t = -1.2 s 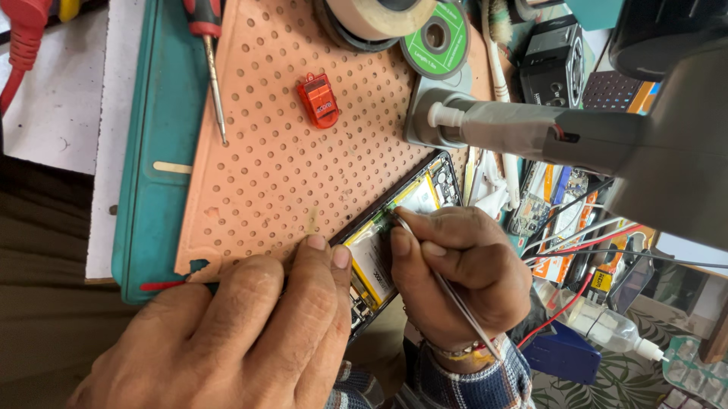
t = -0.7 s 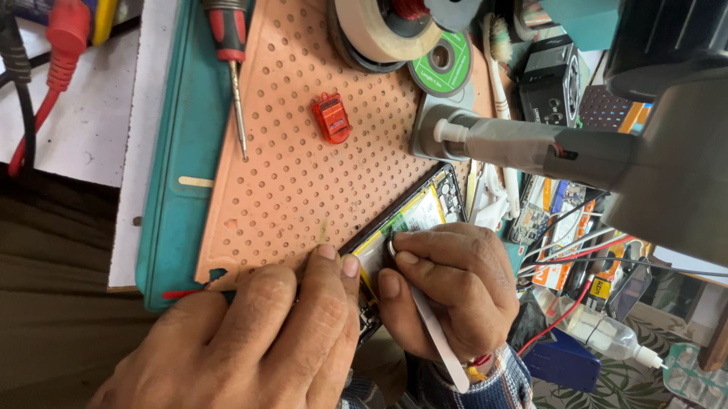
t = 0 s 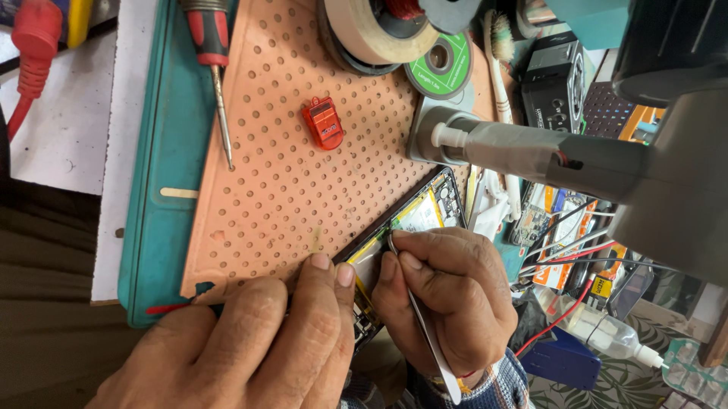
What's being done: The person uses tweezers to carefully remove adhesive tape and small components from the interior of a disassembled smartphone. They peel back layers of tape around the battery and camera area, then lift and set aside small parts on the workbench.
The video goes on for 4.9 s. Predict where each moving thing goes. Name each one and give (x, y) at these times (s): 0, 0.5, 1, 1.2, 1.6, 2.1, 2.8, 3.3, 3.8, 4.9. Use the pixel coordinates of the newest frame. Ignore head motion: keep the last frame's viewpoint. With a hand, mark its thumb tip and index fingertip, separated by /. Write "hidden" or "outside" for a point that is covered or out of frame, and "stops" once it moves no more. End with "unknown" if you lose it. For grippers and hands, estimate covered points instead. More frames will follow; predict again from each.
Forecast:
metal tweezers: (422, 318) (433, 312) (437, 311) (452, 299) (442, 301) (432, 305) (431, 309) (451, 308) (467, 311) (455, 292)
left hand: (312, 306)/(326, 272) (308, 305)/(319, 271) (315, 308)/(319, 275) (318, 314)/(319, 280) (326, 308)/(323, 280) (315, 311)/(312, 275) stops
right hand: (384, 250)/(414, 273) (393, 245)/(427, 274) (401, 249)/(428, 272) (413, 233)/(444, 262) (406, 236)/(436, 267) (401, 239)/(427, 268) (396, 237)/(421, 270) (418, 233)/(445, 271) (429, 239)/(456, 271) (425, 222)/(442, 248)

